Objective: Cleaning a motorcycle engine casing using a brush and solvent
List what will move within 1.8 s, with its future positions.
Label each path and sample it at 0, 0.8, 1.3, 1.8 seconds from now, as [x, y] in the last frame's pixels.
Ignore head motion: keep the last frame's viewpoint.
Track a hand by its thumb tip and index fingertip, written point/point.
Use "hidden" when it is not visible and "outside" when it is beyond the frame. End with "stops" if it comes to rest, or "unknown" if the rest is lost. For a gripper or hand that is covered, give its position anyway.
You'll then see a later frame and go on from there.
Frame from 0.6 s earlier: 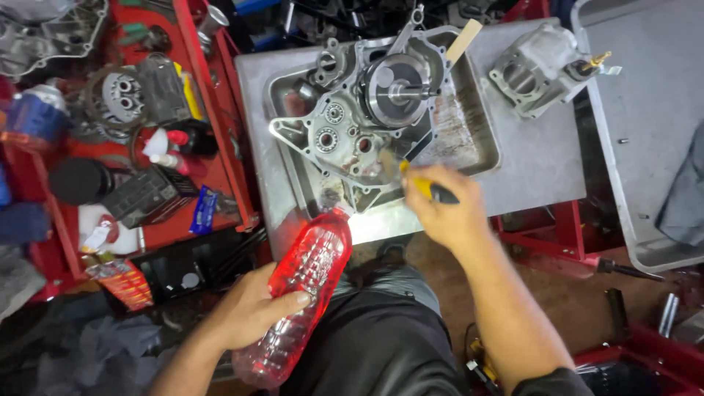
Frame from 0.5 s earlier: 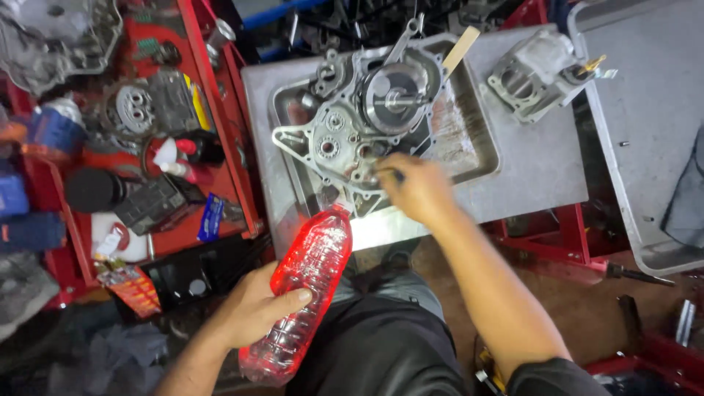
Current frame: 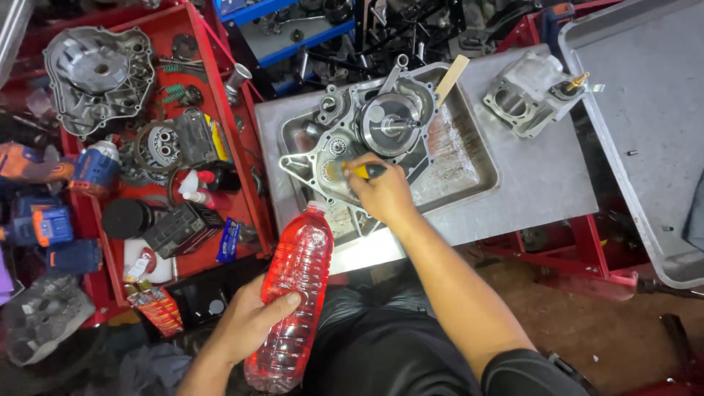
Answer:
clear plastic bottle of red solvent: [290, 299] [292, 287] [314, 262] [352, 266]
brush with yellow and black handle: [359, 172] [365, 141] [364, 104] [438, 188]
left hand: [296, 297]/[299, 288] [297, 286]/[299, 278] [321, 264]/[321, 260] [358, 272]/[356, 254]
right hand: [347, 173]/[345, 169] [354, 154]/[356, 145] [356, 111]/[357, 96] [436, 194]/[439, 179]

